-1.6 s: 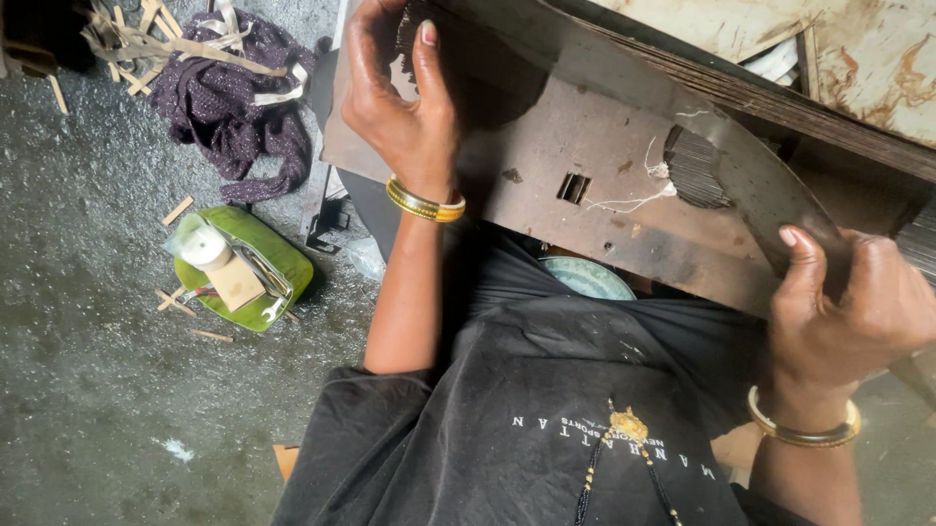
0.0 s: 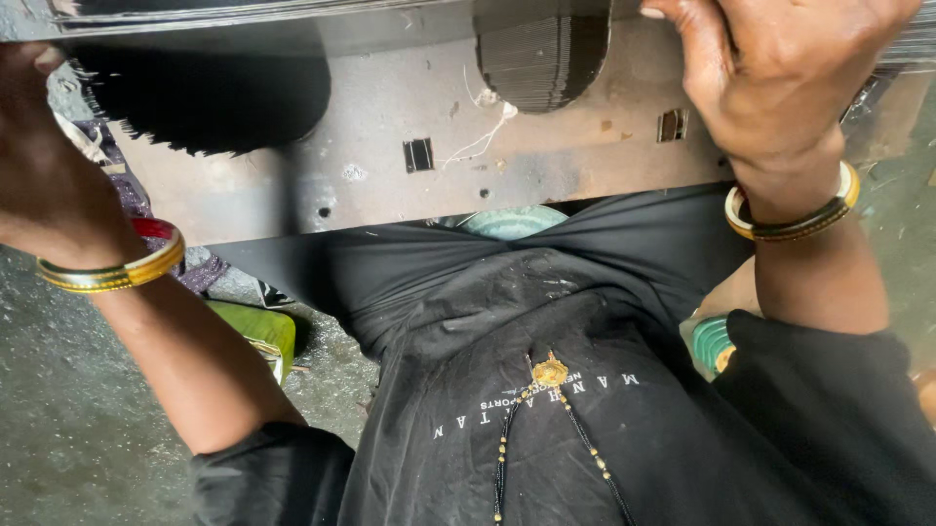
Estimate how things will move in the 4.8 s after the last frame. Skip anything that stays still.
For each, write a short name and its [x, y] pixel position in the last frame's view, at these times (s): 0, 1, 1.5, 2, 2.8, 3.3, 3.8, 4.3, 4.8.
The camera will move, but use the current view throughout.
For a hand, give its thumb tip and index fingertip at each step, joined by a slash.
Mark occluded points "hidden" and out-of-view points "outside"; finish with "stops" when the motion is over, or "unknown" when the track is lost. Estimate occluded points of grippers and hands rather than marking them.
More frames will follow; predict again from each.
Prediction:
stack of notched metal plates: outside outside outside outside outside outside outside [482, 184] [487, 201]
thin metal lamination sheet: [380, 18] [452, 2] hidden hidden hidden hidden hidden hidden hidden
left hand: [15, 70]/[46, 51] [254, 83]/[171, 16] [396, 80]/outside unknown
right hand: [731, 17]/outside [704, 36]/[746, 2] [714, 56]/outside outside outside outside outside [612, 291]/[656, 203] [591, 270]/[563, 194]

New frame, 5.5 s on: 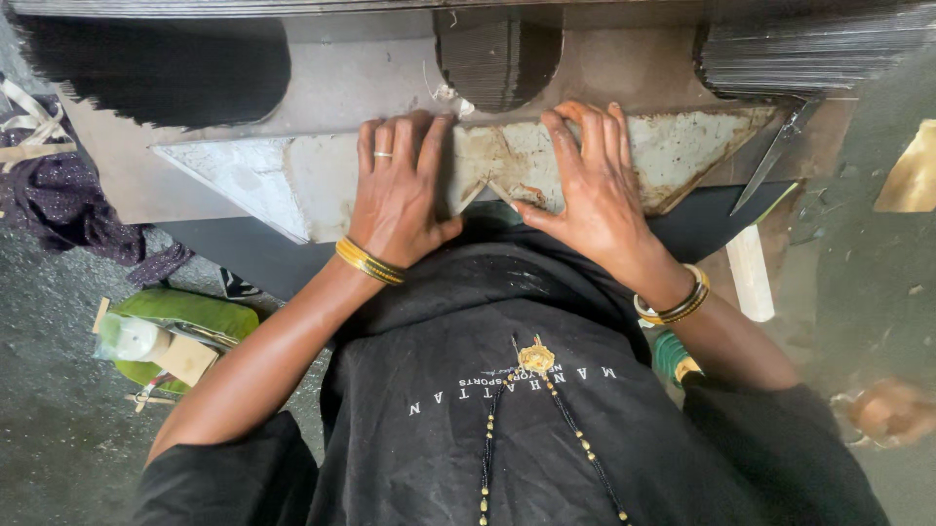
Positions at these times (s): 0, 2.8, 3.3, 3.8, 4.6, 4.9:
thin metal lamination sheet: hidden [656, 44] [533, 29] [539, 23] [510, 0] [504, 4]
left hand: [459, 226]/[439, 111] outside outside [478, 28]/outside [426, 15]/outside [426, 9]/outside

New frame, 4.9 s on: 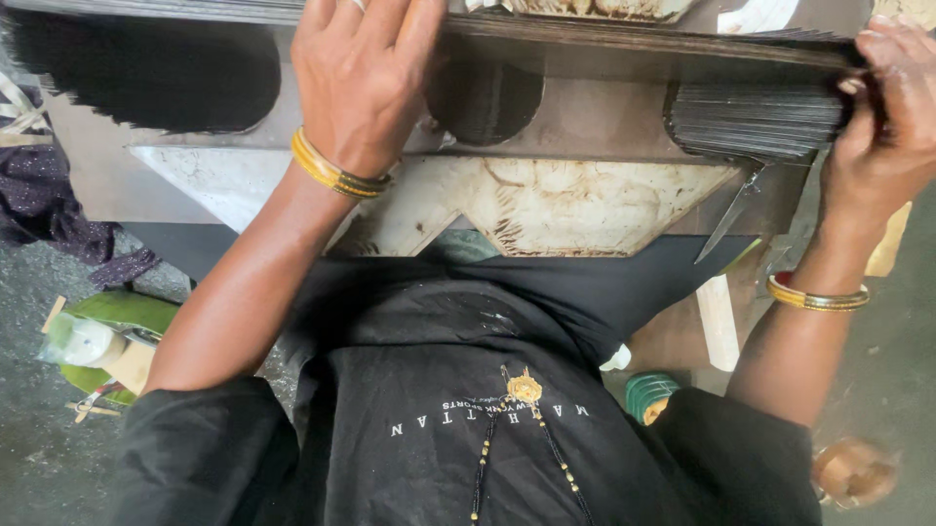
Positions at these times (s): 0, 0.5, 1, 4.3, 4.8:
thin metal lamination sheet: hidden hidden hidden [333, 49] [376, 39]
right hand: [864, 104]/[860, 49] [753, 90]/outside [675, 80]/outside [612, 78]/[631, 63] [630, 86]/[641, 72]

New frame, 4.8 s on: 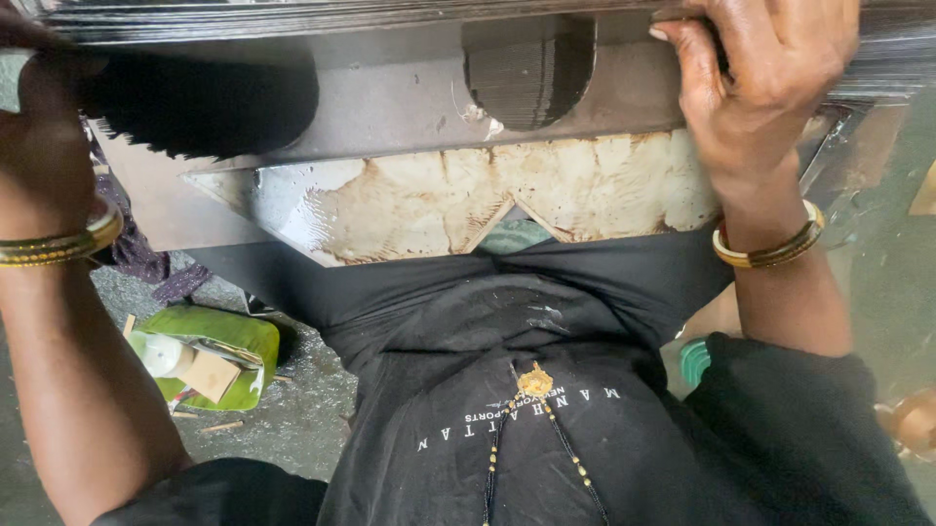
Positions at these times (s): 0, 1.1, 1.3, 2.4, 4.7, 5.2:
thin metal lamination sheet: [512, 175] [512, 175] [517, 174] [536, 224] [665, 45] [667, 44]
left hand: [61, 102]/[78, 96] [420, 177]/[423, 86] [496, 248]/[470, 139] [474, 247]/[470, 204] [588, 47]/[614, 30] [599, 50]/[628, 29]
right hand: [690, 54]/[704, 38] [619, 147]/[672, 77] [550, 228]/[577, 147] [576, 243]/[626, 188] unknown

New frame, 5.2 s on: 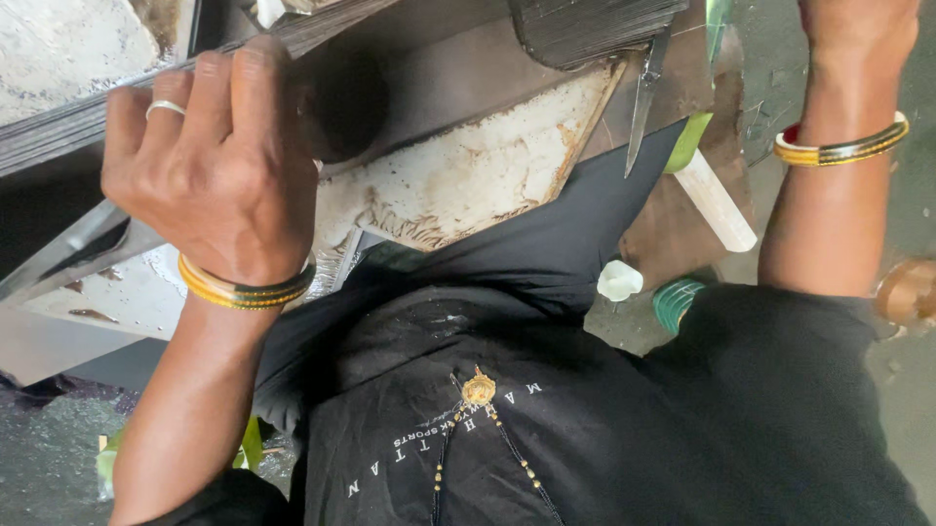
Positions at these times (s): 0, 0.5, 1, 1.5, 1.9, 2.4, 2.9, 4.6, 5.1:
thin metal lamination sheet: [344, 58] [332, 62] [345, 80] [337, 55] [336, 64] [348, 72] [365, 77] [264, 110] hidden
left hand: [247, 108]/[254, 79] [250, 125]/[242, 99] [269, 157]/[251, 119] [254, 141]/[236, 99] [273, 129]/[253, 95] [281, 110]/[257, 73] [270, 135]/[285, 72] [198, 144]/[193, 115] [171, 220]/[114, 205]

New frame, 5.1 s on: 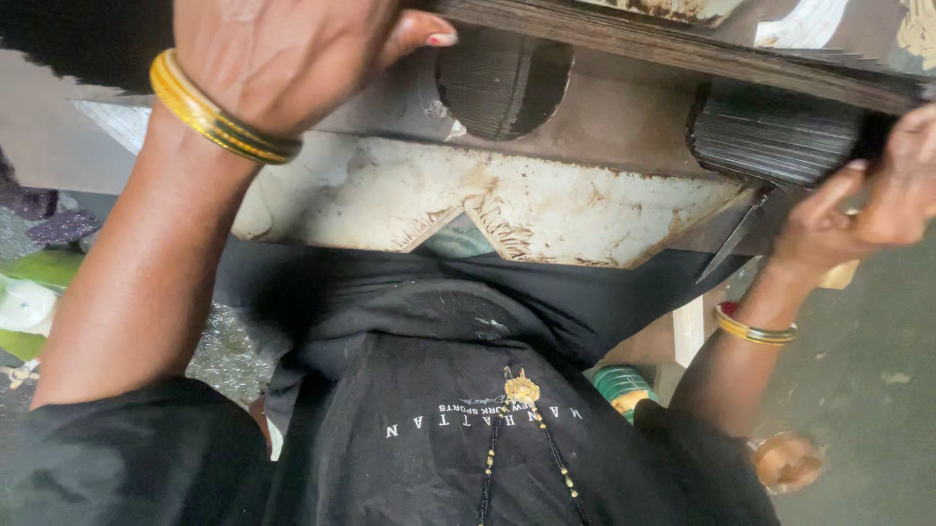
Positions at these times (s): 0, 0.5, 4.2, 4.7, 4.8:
thin metal lamination sheet: hidden hidden [398, 23] outside outside
left hand: [404, 47]/[356, 3] [428, 171]/[449, 100] unknown
right hand: [869, 151]/[918, 106] [746, 149]/[788, 89] [623, 86]/[631, 64] [618, 60]/[635, 44] [616, 61]/[632, 48]

